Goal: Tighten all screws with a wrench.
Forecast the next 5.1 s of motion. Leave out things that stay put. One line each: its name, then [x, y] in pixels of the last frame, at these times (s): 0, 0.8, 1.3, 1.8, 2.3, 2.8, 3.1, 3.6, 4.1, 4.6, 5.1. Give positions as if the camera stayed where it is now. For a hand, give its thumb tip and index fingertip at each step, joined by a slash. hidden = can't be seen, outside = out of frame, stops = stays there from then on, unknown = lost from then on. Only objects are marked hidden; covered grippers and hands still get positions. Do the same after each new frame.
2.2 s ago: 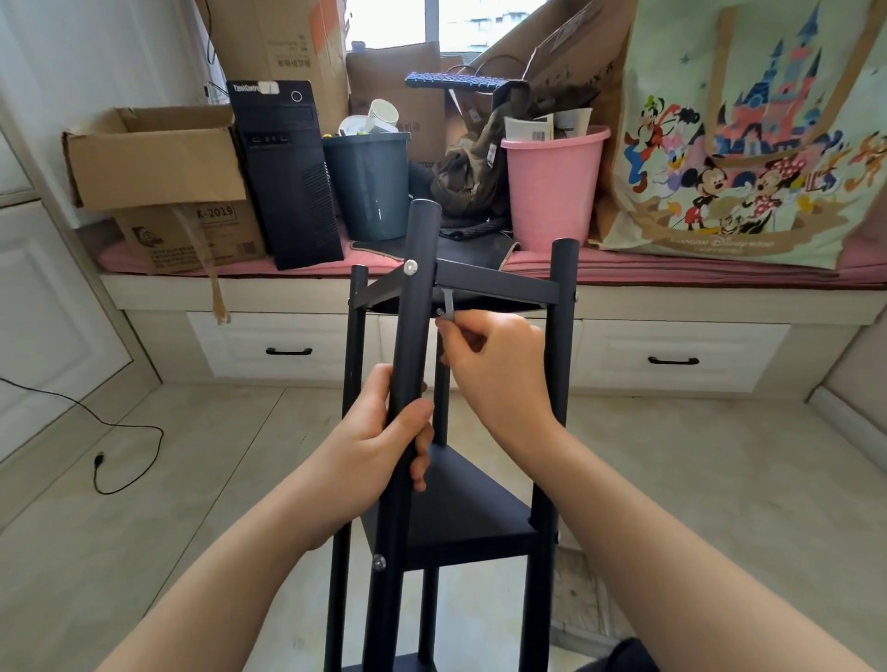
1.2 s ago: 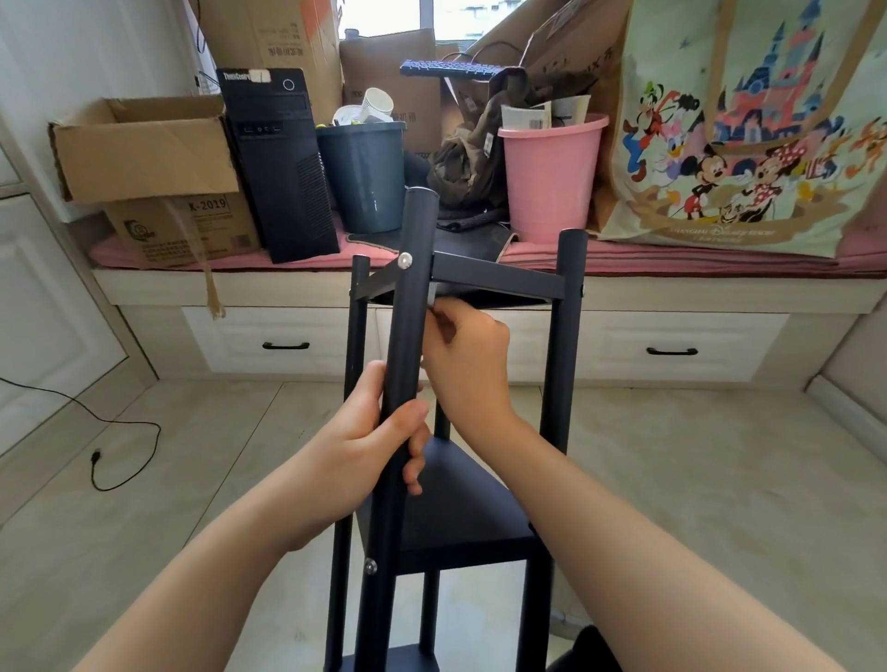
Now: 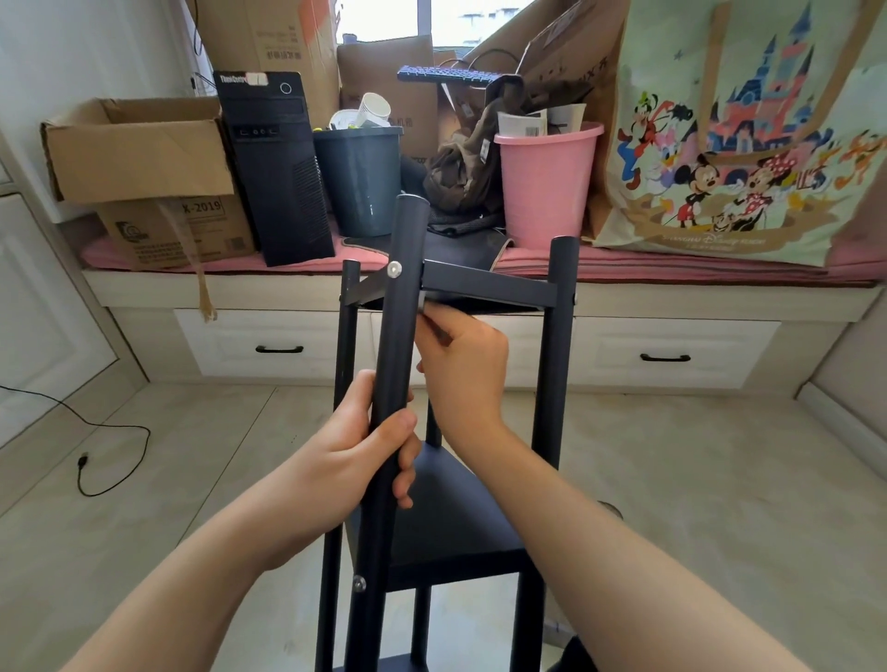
black metal shelf rack: [437, 510] [424, 497] [416, 491] [416, 466] [420, 468] [415, 472] [410, 472] [416, 474] [409, 475] [403, 484] [410, 483]
small silver wrench: [421, 302] [426, 311] [506, 315] [503, 297] [469, 296] [427, 294] [439, 289] [457, 329] [422, 310] [408, 304] [406, 304]
left hand: [418, 408]/[419, 401] [395, 389]/[392, 381] [386, 390]/[374, 370] [365, 371]/[361, 334] [348, 359]/[331, 321] [439, 386]/[452, 403] [428, 376]/[445, 392] [417, 390]/[426, 412] [390, 384]/[394, 423] [372, 389]/[371, 429] [383, 393]/[385, 432]
right hand: [413, 311]/[404, 316] [438, 329]/[431, 347] [502, 338]/[492, 349] [495, 321]/[482, 330] [471, 322]/[451, 334] [438, 317]/[418, 324] [446, 309]/[428, 314] [444, 349]/[439, 367] [429, 325]/[410, 332] [408, 316]/[395, 323] [396, 311]/[389, 315]

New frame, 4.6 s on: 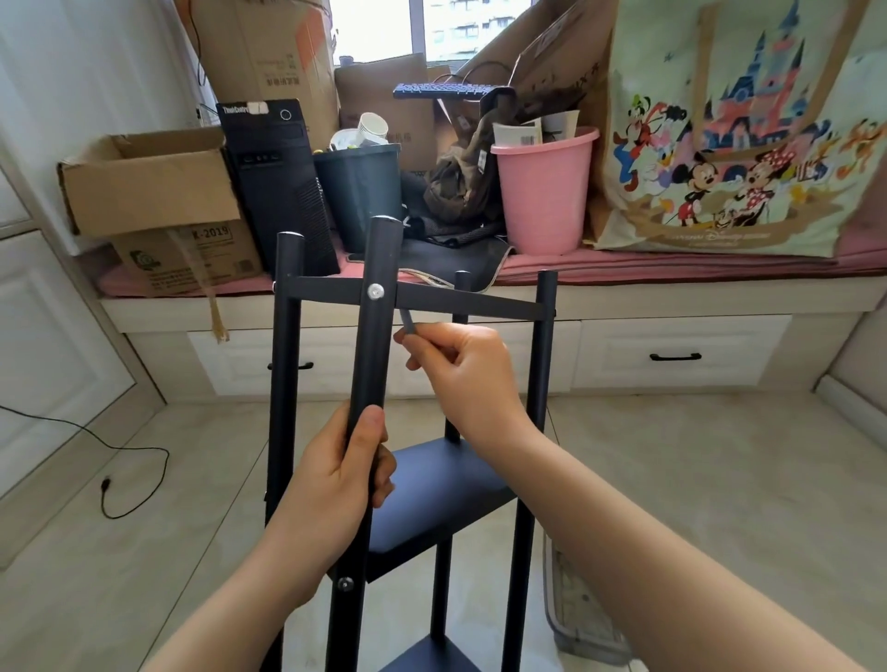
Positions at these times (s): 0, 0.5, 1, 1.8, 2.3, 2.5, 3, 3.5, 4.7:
small silver wrench: [407, 321] [405, 321] [408, 320] [412, 319] [411, 321] [405, 321] [396, 319] hidden [373, 318]
left hand: [374, 407]/[377, 445] [385, 411]/[390, 448] [370, 406]/[374, 441] [374, 403]/[378, 440] [375, 402]/[382, 440] [374, 400]/[380, 438] [374, 406]/[380, 444] [362, 401]/[372, 438] [344, 401]/[356, 438]
right hand: [408, 333]/[396, 340] [396, 328]/[389, 332] [380, 326]/[370, 326] [419, 332]/[407, 345] [418, 335]/[402, 331] [409, 337]/[396, 332] [395, 328]/[382, 326] [366, 324]/[357, 316] [375, 330]/[360, 340]

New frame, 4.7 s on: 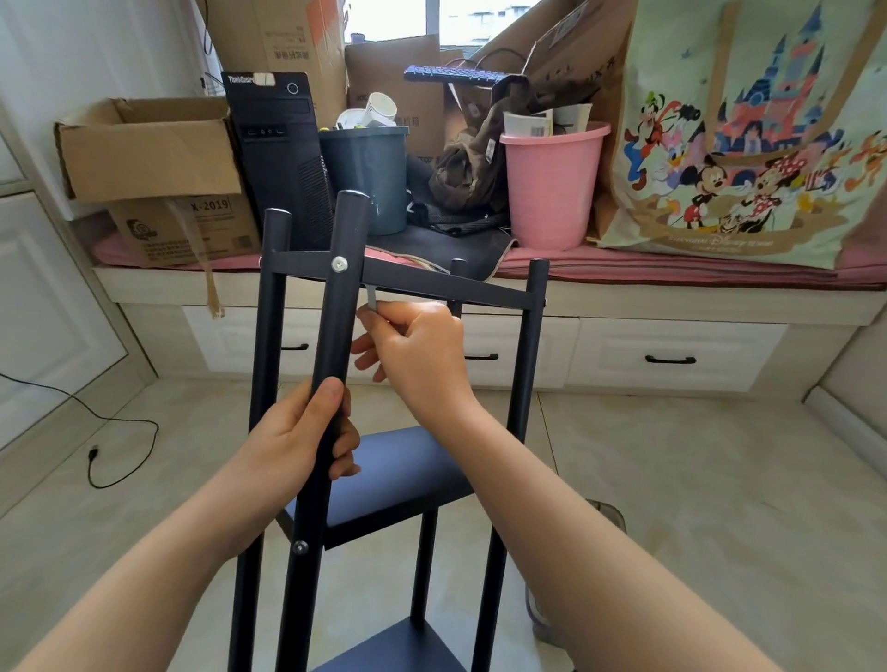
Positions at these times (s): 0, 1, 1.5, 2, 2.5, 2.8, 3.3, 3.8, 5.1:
black metal shelf rack: [388, 479] [364, 475] [388, 480] [393, 477] [384, 463] [385, 472] [395, 472] [405, 480] [443, 492]
small silver wrench: [371, 299] [340, 298] [487, 354] [511, 358] [500, 359] [485, 368] [480, 362] [430, 366] [459, 320]
left hand: [337, 380]/[347, 419] [309, 373]/[326, 420] [329, 383]/[340, 419] [326, 384]/[316, 425] [281, 356]/[281, 370] [265, 373]/[264, 390] [263, 373]/[267, 384] [356, 419]/[296, 370] [425, 376]/[430, 416]
right hand: [373, 312]/[357, 320] [333, 308]/[316, 328] [482, 364]/[476, 373] [499, 374]/[493, 377] [488, 380]/[488, 387] [478, 387]/[476, 397] [473, 382]/[467, 388] [427, 387]/[420, 381] [453, 344]/[445, 362]

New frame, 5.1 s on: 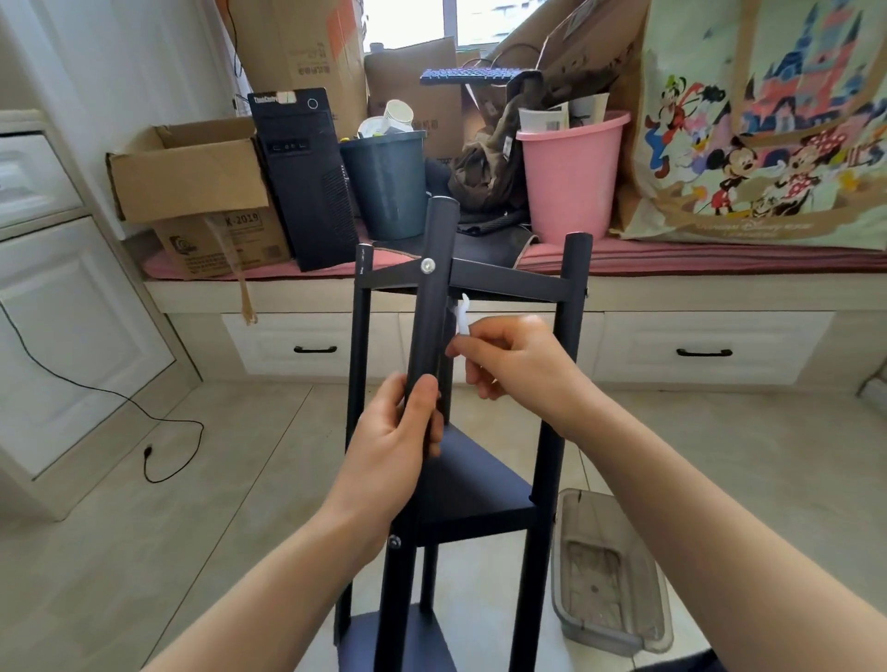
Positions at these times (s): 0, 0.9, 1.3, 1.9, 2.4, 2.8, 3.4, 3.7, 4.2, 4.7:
black metal shelf rack: [446, 482] [421, 475] [411, 475] [402, 475] [404, 472] [415, 473] [423, 474] [417, 474] [414, 473] [425, 472]
small silver wrench: [462, 319] [421, 299] [401, 297] [383, 295] [378, 293] [412, 300] [409, 298] [395, 296] [394, 291] [430, 299]
left hand: [427, 372]/[434, 411] [376, 371]/[395, 398] [360, 371]/[383, 402] [350, 374]/[371, 404] [356, 376]/[376, 400] [361, 373]/[382, 400] [374, 374]/[392, 401] [368, 375]/[387, 402] [365, 374]/[387, 401] [378, 369]/[396, 398]
right hand: [457, 341]/[450, 359] [420, 307]/[407, 321] [394, 302]/[388, 324] [379, 301]/[371, 312] [373, 300]/[362, 320] [410, 312]/[398, 322] [406, 303]/[403, 330] [391, 303]/[392, 333] [391, 299]/[378, 312] [432, 310]/[420, 328]

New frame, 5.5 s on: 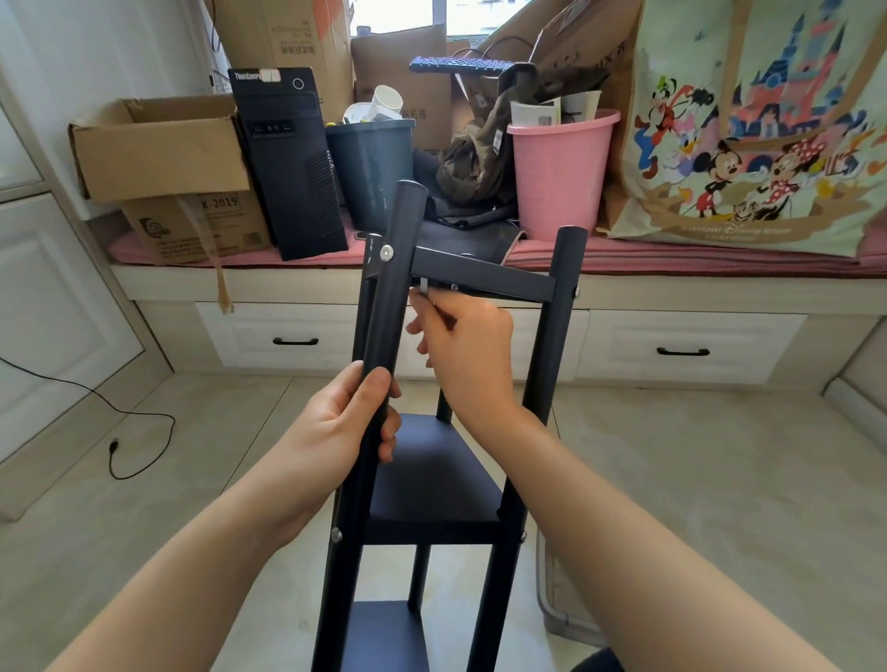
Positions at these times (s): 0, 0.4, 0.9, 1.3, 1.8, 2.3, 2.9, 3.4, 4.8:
black metal shelf rack: [427, 474] [419, 473] [413, 467] [416, 466] [430, 464] [436, 452] [433, 457] [415, 452] [438, 450]
small silver wrench: [423, 288] [411, 296] [398, 306] [486, 301] [524, 299] [512, 281] [475, 287] [430, 290] [444, 289]
left hand: [385, 364]/[400, 401] [376, 372]/[393, 401] [365, 359]/[384, 386] [377, 352]/[382, 381] [397, 355]/[394, 368] [382, 341]/[384, 361] [455, 382]/[451, 376] [435, 367]/[440, 392] [408, 365]/[421, 399]
right hand: [422, 295]/[413, 312] [396, 287]/[386, 306] [396, 320]/[388, 350] [483, 318]/[479, 348] [512, 316]/[497, 333] [502, 298]/[487, 313] [463, 303]/[449, 313] [427, 313]/[410, 328] [449, 308]/[432, 327]

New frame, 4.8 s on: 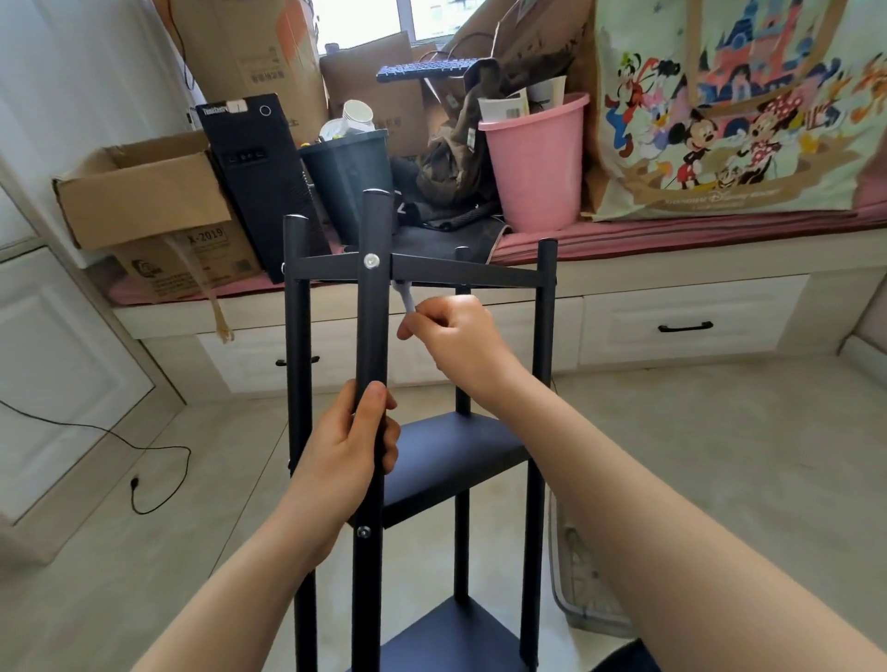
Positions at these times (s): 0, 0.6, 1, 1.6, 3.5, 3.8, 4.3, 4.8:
black metal shelf rack: [413, 460] [391, 465] [394, 473] [399, 469] [410, 466] [414, 465] [427, 459] [426, 459]
small silver wrench: [406, 298] [362, 300] hidden hidden hidden [414, 300] [454, 292] [446, 285]
left hand: [374, 379]/[393, 410] [350, 388]/[366, 419] [359, 396]/[374, 426] [367, 386]/[382, 418] [387, 385]/[400, 414] [389, 380]/[406, 410] [429, 410]/[427, 404] [408, 464]/[374, 428]
right hand: [414, 316]/[399, 337] [364, 307]/[361, 332] [358, 307]/[353, 327] [383, 316]/[381, 338] [396, 307]/[379, 307] [407, 317]/[400, 340] [450, 315]/[437, 327] [436, 314]/[424, 328]

